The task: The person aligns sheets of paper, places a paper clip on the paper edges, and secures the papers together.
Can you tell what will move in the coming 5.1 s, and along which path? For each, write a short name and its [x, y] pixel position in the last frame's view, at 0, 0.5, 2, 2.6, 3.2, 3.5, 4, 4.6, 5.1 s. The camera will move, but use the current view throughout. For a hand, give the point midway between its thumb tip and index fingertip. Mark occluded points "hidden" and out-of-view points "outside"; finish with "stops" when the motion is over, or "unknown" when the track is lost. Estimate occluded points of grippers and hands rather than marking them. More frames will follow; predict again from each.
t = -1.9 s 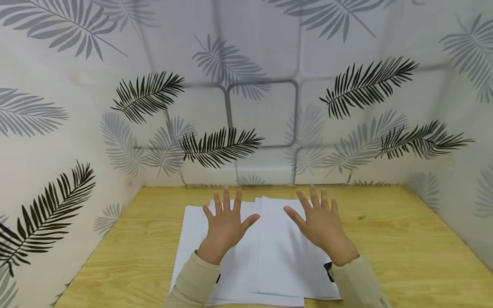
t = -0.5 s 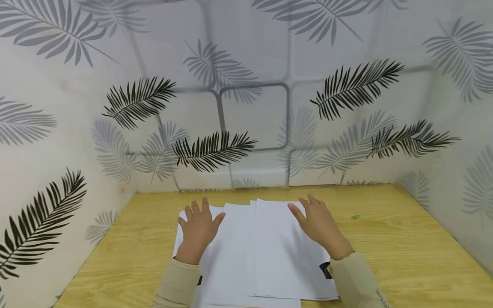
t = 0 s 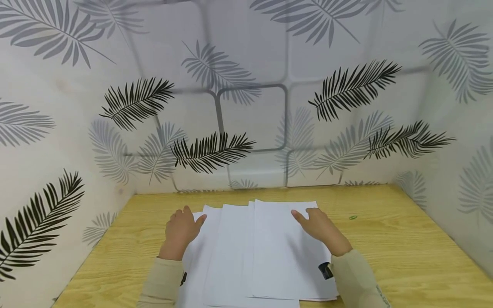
right hand: [296, 208] [299, 214] [313, 222] [314, 220] [314, 223] [313, 223] [311, 224] stops

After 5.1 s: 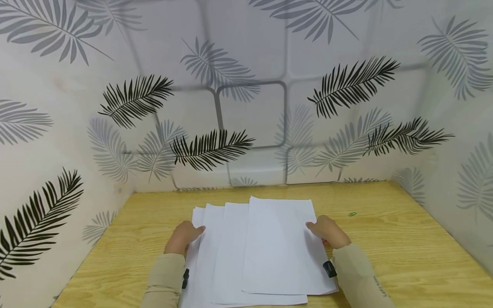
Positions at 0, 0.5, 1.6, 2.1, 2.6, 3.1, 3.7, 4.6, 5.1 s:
left hand: [203, 225] [205, 224] [215, 223] [218, 223] [220, 223] [222, 223] [226, 222] [229, 221] [232, 221]
right hand: [309, 222] [307, 222] [305, 224] [301, 222] [300, 223] [298, 221] [298, 221] [295, 221] [293, 223]

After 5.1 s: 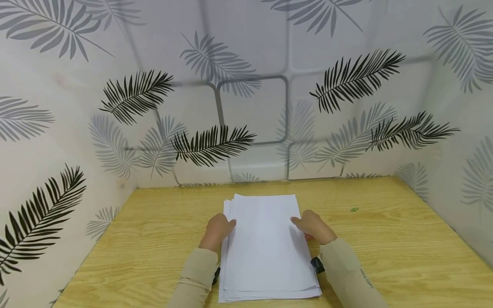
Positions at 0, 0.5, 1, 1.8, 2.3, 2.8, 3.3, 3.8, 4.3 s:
stack of white paper sheets: [264, 246] [266, 245] [265, 245] [265, 246] [265, 245] [266, 244] [266, 239] [266, 232] [267, 223]
left hand: [234, 217] [236, 217] [235, 216] [232, 214] [231, 215] [234, 214] [234, 213] [233, 207] [234, 201]
right hand: [294, 219] [293, 219] [292, 218] [292, 217] [292, 219] [295, 220] [297, 219] [296, 215] [295, 203]

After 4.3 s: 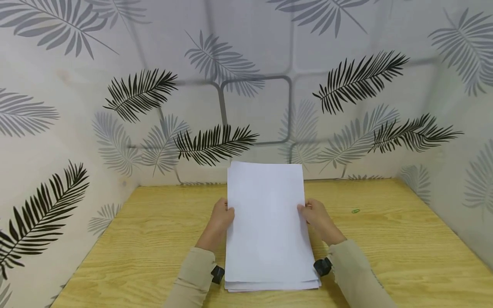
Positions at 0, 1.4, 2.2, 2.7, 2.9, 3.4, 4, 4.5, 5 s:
stack of white paper sheets: [268, 223] [269, 184] [267, 185] stops
left hand: [235, 201] [234, 180] [233, 181] [234, 180] [235, 181] stops
right hand: [296, 203] [303, 177] [300, 179] [298, 179] [297, 180] [293, 181] stops

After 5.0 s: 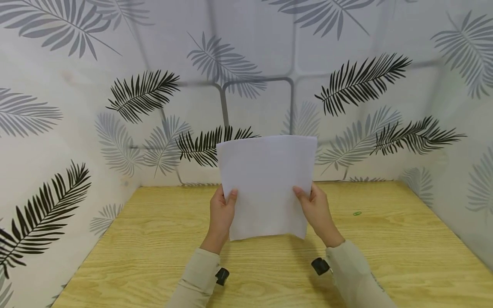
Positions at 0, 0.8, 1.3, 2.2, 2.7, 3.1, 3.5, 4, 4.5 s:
stack of white paper sheets: [267, 188] [268, 197] [269, 202] [273, 209] [271, 213] [270, 217] [271, 219] [273, 224] [274, 226]
right hand: [291, 183] [293, 186] [294, 190] [297, 194] [295, 198] [294, 200] [294, 203] [294, 206] [297, 212]

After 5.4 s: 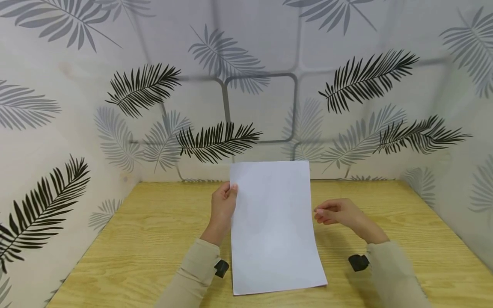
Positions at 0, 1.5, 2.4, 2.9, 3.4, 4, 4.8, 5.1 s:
right hand: [312, 207] [340, 195] [350, 200] [351, 203] [351, 207] stops

